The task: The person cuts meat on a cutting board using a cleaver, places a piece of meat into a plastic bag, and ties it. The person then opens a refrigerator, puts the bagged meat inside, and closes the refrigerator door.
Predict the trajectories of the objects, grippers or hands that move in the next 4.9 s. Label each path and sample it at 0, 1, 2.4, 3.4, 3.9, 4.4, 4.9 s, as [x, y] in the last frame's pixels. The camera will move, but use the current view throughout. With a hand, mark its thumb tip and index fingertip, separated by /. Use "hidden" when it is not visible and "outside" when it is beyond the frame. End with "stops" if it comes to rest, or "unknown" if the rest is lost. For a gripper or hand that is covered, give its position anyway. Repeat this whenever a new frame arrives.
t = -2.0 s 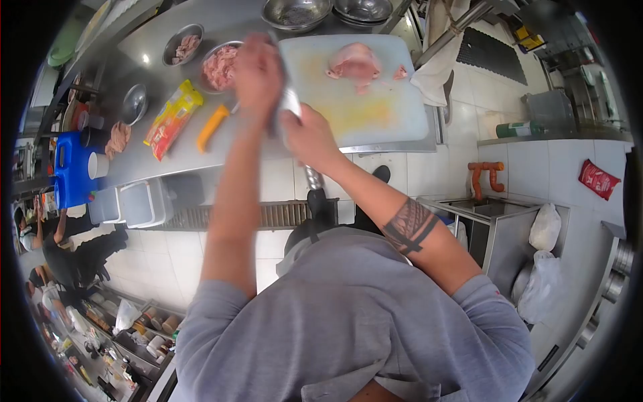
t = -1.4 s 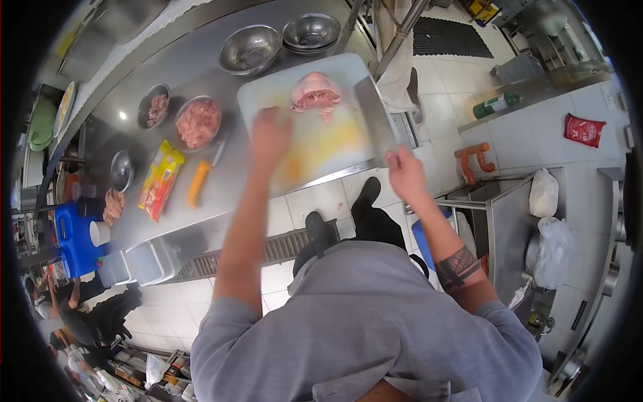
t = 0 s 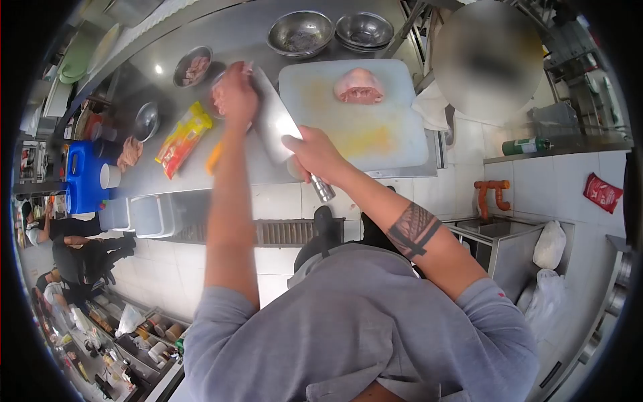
steel cleaver: [277, 126] [400, 115] stops
left hand: [247, 72]/[241, 61] [302, 284]/[298, 280] [206, 298]/[207, 295] [181, 351]/[184, 350] [165, 357]/[171, 357] [152, 349]/[156, 348] [146, 314]/[149, 311]
right hand: [288, 136]/[294, 145] [364, 228]/[360, 226] [207, 128]/[202, 120] [132, 317]/[133, 316] outside outside outside

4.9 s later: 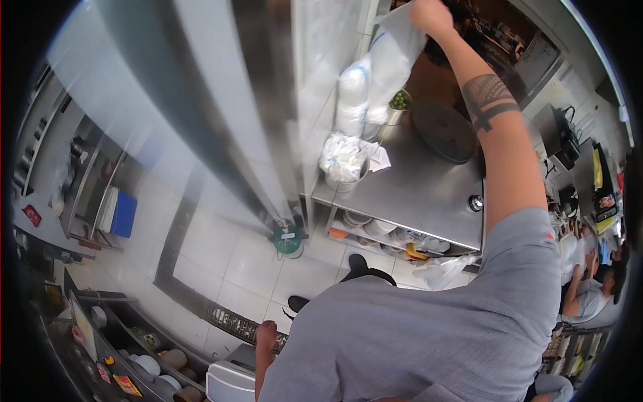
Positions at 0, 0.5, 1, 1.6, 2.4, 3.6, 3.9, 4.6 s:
clear plastic bag: [395, 55] [378, 99] [185, 278] [120, 338] [96, 336] [88, 332] [92, 341] [83, 330]
left hand: [274, 320]/[274, 320] [247, 309]/[249, 303] [154, 295]/[166, 285] [111, 342]/[109, 347] [80, 335]/[81, 335] [80, 342]/[78, 341] [80, 341]/[80, 346] [73, 331]/[72, 339]
right hand: [421, 1]/outside [505, 41]/[495, 23] [143, 294]/[160, 303] [87, 333]/[94, 342] [80, 332]/[80, 333] [76, 336]/[77, 344] [69, 334]/[74, 341] [66, 328]/[72, 331]

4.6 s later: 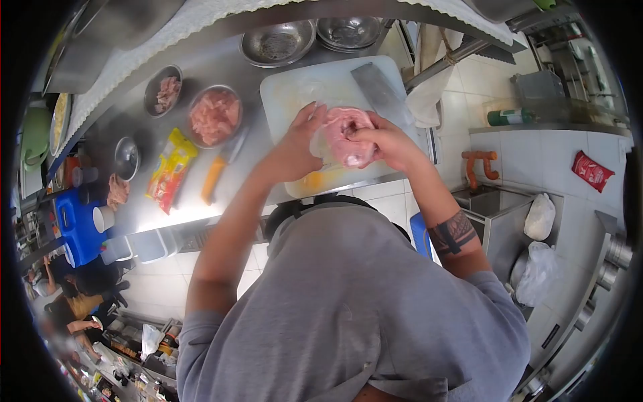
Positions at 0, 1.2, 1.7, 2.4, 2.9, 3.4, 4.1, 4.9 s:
large chunk of raw meat: [349, 137] [305, 132] [336, 154] [346, 167] [331, 199] [356, 134] [310, 168] hidden
clear plastic bag: [330, 143] [309, 130] [343, 135] [291, 172] [335, 186] [338, 153] [310, 165] [329, 118]
left hand: [316, 160]/[325, 103] [252, 154]/[268, 132] [324, 156]/[323, 123] [335, 141]/[311, 102] [342, 183]/[344, 171] [310, 165]/[296, 158] [313, 135]/[310, 118] [327, 117]/[325, 107]
right hand: [353, 131]/[349, 120] [365, 115]/[366, 108] [317, 179]/[313, 133] [297, 192]/[246, 153] [324, 92]/[329, 105] [326, 183]/[308, 186] [317, 141]/[318, 144] [335, 132]/[335, 114]

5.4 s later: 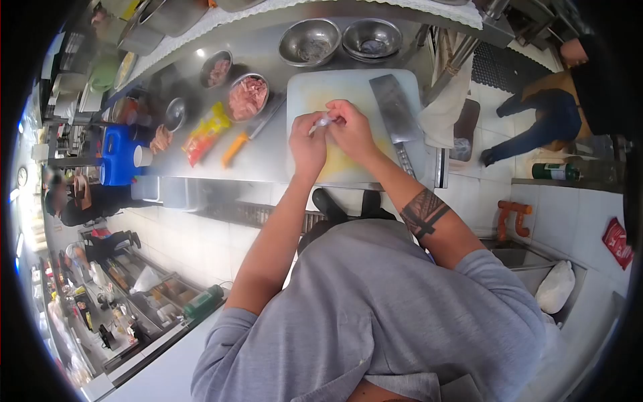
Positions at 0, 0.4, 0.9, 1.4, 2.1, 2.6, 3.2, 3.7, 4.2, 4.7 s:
large chunk of raw meat: hidden [330, 132] [341, 120] [337, 120] [326, 119] [289, 262] [269, 359] [281, 395] outside outside
clear plastic bag: [323, 124] [327, 129] [338, 121] [335, 121] [327, 121] [304, 160] [268, 359] [279, 394] outside outside
left hand: [323, 121]/[322, 114] [324, 123]/[325, 119] [329, 125]/[332, 125] [323, 132]/[319, 129] [320, 127]/[323, 122] [306, 155]/[303, 149] [270, 371]/[270, 372] outside outside outside
right hand: [328, 119]/[329, 104] [333, 123]/[334, 111] [337, 130]/[341, 126] [335, 141]/[340, 136] [330, 128]/[327, 124] [293, 153]/[290, 151] [280, 355]/[267, 347] [275, 397]/[278, 394] outside outside

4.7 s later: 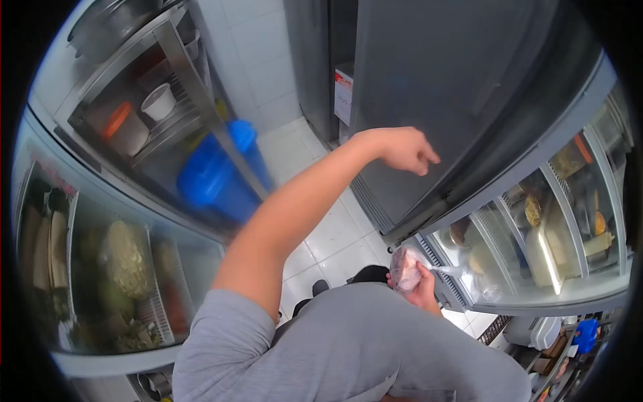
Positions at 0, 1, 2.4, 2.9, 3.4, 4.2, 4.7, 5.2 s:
large chunk of raw meat: [405, 270] hidden [300, 75] [321, 35] [335, 40] hidden hidden hidden
clear plastic bag: [408, 270] hidden [302, 75] [321, 35] [337, 41] hidden hidden hidden
dark gray refrigerator door: [309, 65] hidden [242, 64] [241, 42] [243, 36] hidden hidden hidden

